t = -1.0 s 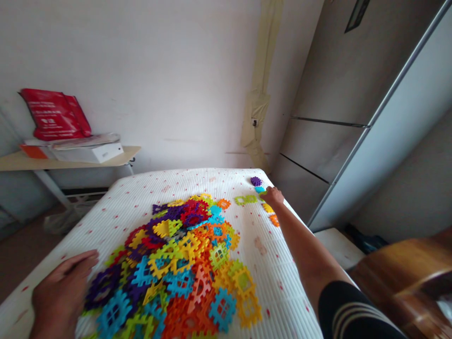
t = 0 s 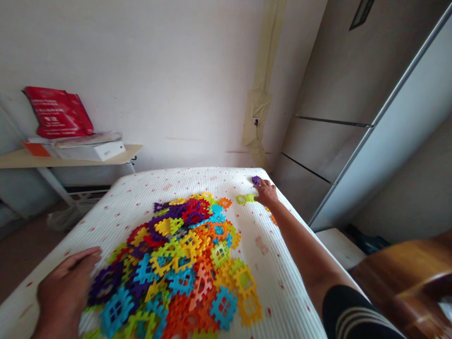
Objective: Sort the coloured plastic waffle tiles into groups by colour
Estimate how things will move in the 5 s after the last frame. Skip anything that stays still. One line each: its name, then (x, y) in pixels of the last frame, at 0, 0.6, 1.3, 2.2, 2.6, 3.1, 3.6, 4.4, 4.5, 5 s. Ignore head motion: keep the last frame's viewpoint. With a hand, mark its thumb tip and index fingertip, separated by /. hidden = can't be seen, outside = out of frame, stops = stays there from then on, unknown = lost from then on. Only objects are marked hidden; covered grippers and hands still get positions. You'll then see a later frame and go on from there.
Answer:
right hand: (256, 198)/(253, 187) (254, 202)/(246, 194) (246, 207)/(238, 196) (236, 209)/(230, 202) (227, 258)/(220, 238) (224, 256)/(219, 241) (232, 240)/(229, 230) (220, 232)/(218, 225) stops

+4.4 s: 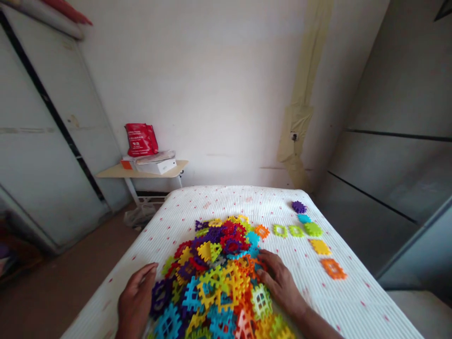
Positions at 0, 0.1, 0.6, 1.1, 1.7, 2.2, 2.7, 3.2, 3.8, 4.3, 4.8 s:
lime green window tile: outside outside outside outside outside outside outside outside (207, 284) (217, 300) (220, 295)
blue window tile: (168, 324) (168, 324) (168, 324) (168, 324) (168, 324) (168, 324) (164, 320) (148, 322) (126, 325) stops
purple window tile: hidden hidden hidden (180, 314) (180, 314) (180, 314) (180, 314) outside outside stops
left hand: (154, 270)/(155, 267) (155, 270)/(156, 266) (158, 269)/(161, 265) (148, 270)/(152, 265) (158, 270)/(159, 266) outside/(144, 327) outside outside/(129, 337) (198, 267)/(204, 263) (210, 284)/(214, 286) (211, 284)/(215, 275)
right hand: (260, 270)/(256, 259) (260, 270)/(256, 260) (259, 272)/(255, 261) (261, 268)/(257, 259) (261, 270)/(257, 262) (261, 269)/(257, 263) (261, 268)/(256, 263) (261, 268)/(257, 264) (263, 269)/(259, 257) (212, 310)/(214, 268) (222, 298)/(219, 262)

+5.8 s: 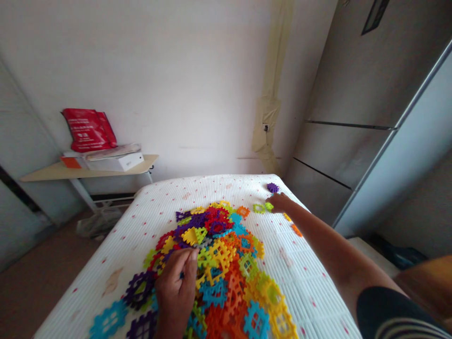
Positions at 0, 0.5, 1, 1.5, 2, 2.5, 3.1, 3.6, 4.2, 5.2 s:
yellow waffle tile: (215, 261) (215, 261) (215, 261) (217, 259) (215, 254) (217, 253) (213, 254) (210, 254) (208, 254) (206, 256)
left hand: (193, 257)/(199, 253) (213, 258)/(214, 243) (213, 260)/(217, 243) (208, 261)/(212, 251) (210, 260)/(212, 254) (206, 257)/(213, 243) (205, 257)/(211, 242) (202, 258)/(204, 245) (207, 259)/(202, 266) (191, 249)/(187, 257)
right hand: (273, 211)/(266, 204) (245, 228)/(237, 218) (247, 248)/(244, 247) stops

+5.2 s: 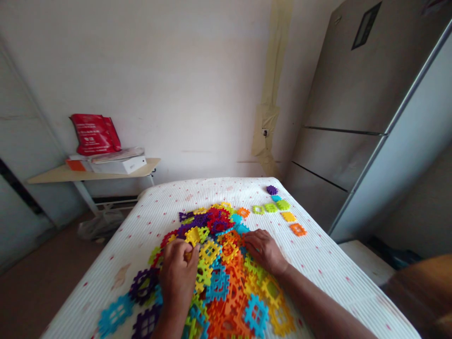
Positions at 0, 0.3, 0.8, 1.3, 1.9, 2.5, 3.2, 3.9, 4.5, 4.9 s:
yellow waffle tile: (210, 251) (210, 250) (211, 249) (222, 244) (234, 255) (270, 248) (269, 233) (274, 218) stops
left hand: (195, 245)/(191, 253) (208, 252)/(205, 245) (206, 255)/(210, 245) (214, 257)/(220, 244) (226, 266)/(230, 257) (217, 260)/(223, 254) (217, 258)/(223, 254) (216, 259)/(221, 254) stops
right hand: (247, 244)/(243, 243) (247, 244)/(243, 243) (246, 244)/(243, 244) (247, 245)/(241, 243) (236, 267)/(234, 251) (275, 253)/(271, 242) (273, 241)/(269, 238) (275, 224)/(272, 225) stops

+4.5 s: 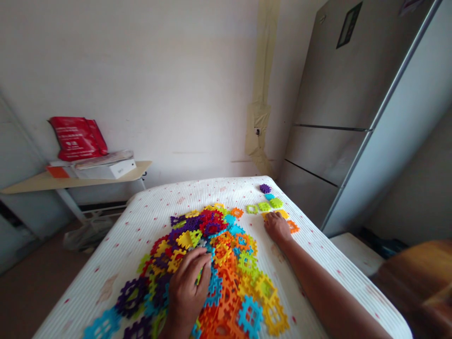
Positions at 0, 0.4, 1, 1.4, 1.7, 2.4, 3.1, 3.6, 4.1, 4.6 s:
orange waffle tile: (242, 242) (242, 242) (242, 242) (242, 242) (243, 242) (263, 232) (269, 235) stops
right hand: (267, 221)/(267, 223) (267, 221)/(267, 222) (268, 221)/(267, 222) (248, 243)/(245, 232) (241, 250)/(238, 239) (261, 235)/(262, 230) (268, 238)/(272, 235) (273, 240)/(267, 235) (265, 237)/(267, 232) (271, 243)/(265, 230)

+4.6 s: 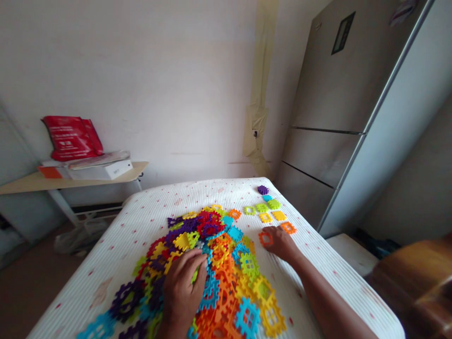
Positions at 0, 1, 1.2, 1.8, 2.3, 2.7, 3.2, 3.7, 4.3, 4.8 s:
right hand: (269, 244)/(262, 231) (269, 238)/(267, 231) (269, 237)/(267, 232) (270, 236)/(266, 234) stops

